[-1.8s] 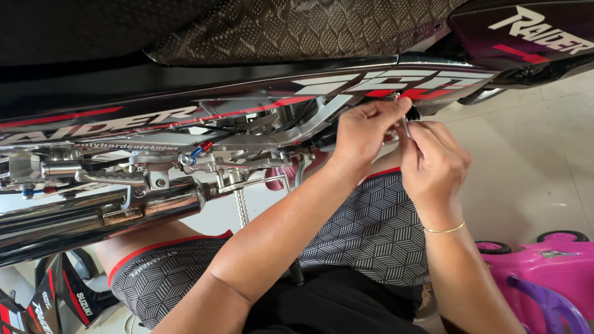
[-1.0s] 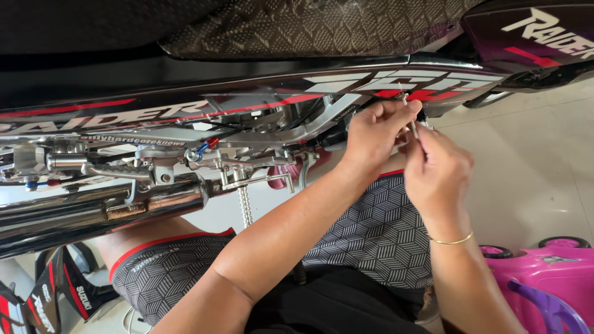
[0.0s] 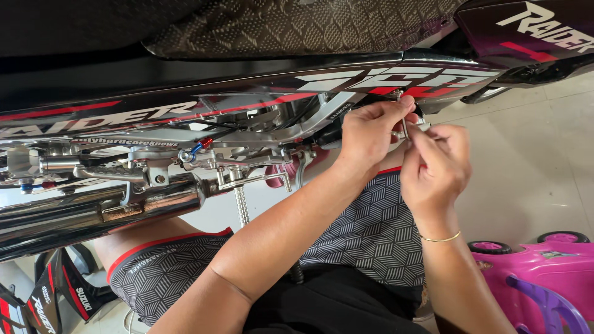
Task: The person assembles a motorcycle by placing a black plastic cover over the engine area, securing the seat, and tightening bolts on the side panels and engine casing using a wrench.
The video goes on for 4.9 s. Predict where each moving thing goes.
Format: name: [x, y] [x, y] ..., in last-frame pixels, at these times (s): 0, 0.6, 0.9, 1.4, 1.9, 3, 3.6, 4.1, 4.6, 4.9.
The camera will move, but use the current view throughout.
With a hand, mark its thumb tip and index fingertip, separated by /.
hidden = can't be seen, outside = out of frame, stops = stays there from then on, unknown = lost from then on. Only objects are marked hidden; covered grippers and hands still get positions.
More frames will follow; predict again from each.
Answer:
small silver bolt: [399, 94] [404, 93] [401, 94] [402, 93] [402, 94] [401, 94] [400, 97] [397, 107] [396, 120] [381, 124]
small red washer: hidden hidden hidden hidden hidden hidden hidden [400, 102] [402, 119] [392, 120]
left hand: [408, 100]/[413, 112] [403, 98]/[422, 105] [407, 99]/[420, 109] [400, 98]/[424, 103] [403, 101]/[419, 107] [405, 102]/[411, 108] [400, 107]/[411, 110] [396, 115]/[399, 112] [390, 129]/[394, 120] [371, 134]/[373, 127]
right hand: [417, 142]/[418, 124] [408, 137]/[406, 129] [409, 142]/[421, 125] [404, 139]/[401, 137] [425, 149]/[451, 119] [415, 141]/[406, 122] [438, 127]/[431, 115] [428, 107]/[404, 104] [406, 124]/[406, 105] [395, 128]/[396, 113]

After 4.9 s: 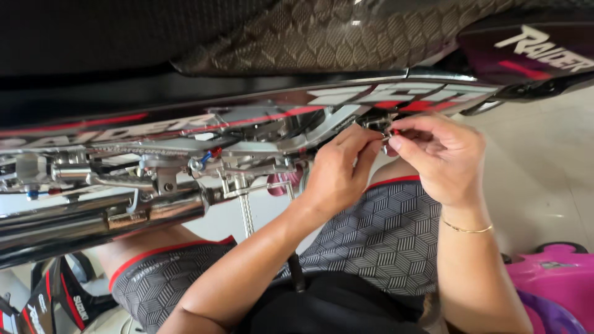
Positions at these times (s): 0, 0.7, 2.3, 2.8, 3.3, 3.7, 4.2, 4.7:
silver L-shaped hex key: hidden hidden hidden [384, 180] [408, 190] [421, 196] [464, 168] [392, 154]
small silver bolt: [386, 136] [324, 178] hidden hidden hidden hidden hidden hidden
small red washer: [395, 133] [349, 189] hidden hidden hidden hidden hidden hidden
left hand: [376, 145]/[378, 139] [321, 178]/[323, 177] [380, 150]/[393, 142] [386, 160]/[401, 149] [383, 175]/[390, 176] [417, 178]/[423, 181] [428, 163]/[435, 154] [402, 186]/[399, 159]
right hand: [399, 140]/[399, 126] [352, 191]/[345, 185] unknown

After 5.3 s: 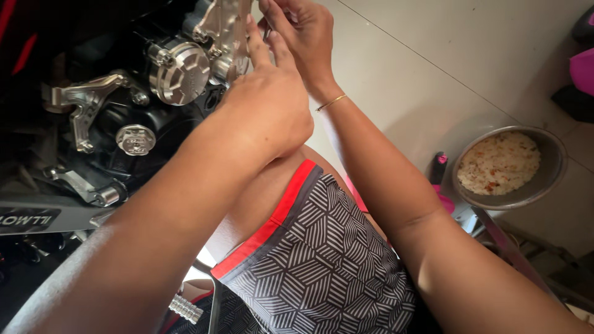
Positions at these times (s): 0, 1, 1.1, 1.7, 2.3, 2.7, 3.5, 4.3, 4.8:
silver L-shaped hex key: [264, 28] [259, 5] [262, 27] [248, 8] [250, 9] [251, 10] [249, 9] [255, 15] [255, 5]
left hand: [281, 109]/[260, 32] [295, 109]/[262, 44] [296, 108]/[261, 42] [297, 110]/[264, 47] [302, 108]/[272, 56] [311, 107]/[277, 93] [309, 100]/[275, 110] [322, 98]/[288, 104] [336, 94]/[302, 84]
right hand: outside/[260, 10] [260, 1]/[262, 6] [261, 3]/[259, 8] [249, 9]/[255, 12] [244, 10]/[248, 8] [258, 17]/[250, 4] [254, 16]/outside [253, 33]/[258, 19] outside

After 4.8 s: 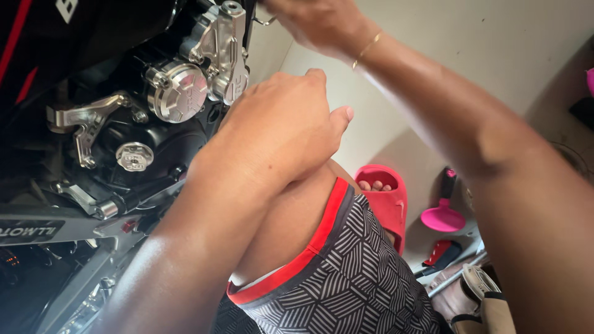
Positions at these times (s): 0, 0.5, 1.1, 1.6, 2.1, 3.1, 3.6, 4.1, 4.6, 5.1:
silver L-shaped hex key: [266, 21] hidden hidden [251, 25] [254, 29] [274, 26] [271, 25] [266, 28] [267, 23] [283, 33]
left hand: [345, 114]/[311, 102] [350, 110]/[310, 97] [350, 111]/[309, 101] [348, 123]/[309, 117] [352, 129]/[313, 117] [312, 118]/[298, 92] [297, 90]/[305, 87] [260, 60]/[288, 65] [263, 35]/[289, 28] [265, 21]/[279, 10]
right hand: [279, 16]/[275, 4] [260, 17]/[269, 7] [260, 29]/[255, 22] [254, 31]/[256, 20] [257, 30]/[259, 24] [286, 29]/[287, 42] [281, 29]/[282, 42] [277, 31]/[274, 47] [280, 20]/[281, 31] [295, 20]/[297, 44]

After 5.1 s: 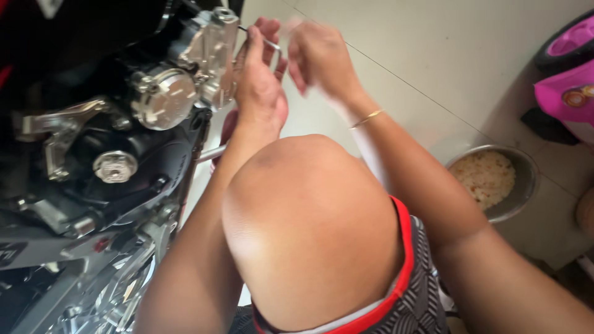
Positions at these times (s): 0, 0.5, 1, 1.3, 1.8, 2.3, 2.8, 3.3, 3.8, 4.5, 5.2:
silver L-shaped hex key: [267, 42] [265, 40] [267, 44] [263, 42] [264, 39] [269, 40] [265, 42] [266, 44] [277, 53] [274, 43] [274, 53]
left hand: [250, 29]/[262, 19] [251, 32]/[265, 18] [253, 27]/[273, 21] [254, 25]/[276, 20] [253, 30]/[277, 21] [254, 23]/[281, 15] [252, 24]/[278, 10] [248, 23]/[276, 7] [261, 28]/[287, 21] [258, 28]/[281, 12] [258, 31]/[282, 27]
right hand: [283, 29]/[284, 52] [278, 30]/[287, 56] [281, 48]/[279, 70] [286, 46]/[275, 46] [275, 46]/[283, 50] [274, 56]/[276, 56] [282, 43]/[286, 50] [276, 62]/[278, 54] [294, 19]/[287, 18] [279, 57]/[270, 52] [285, 39]/[282, 43]

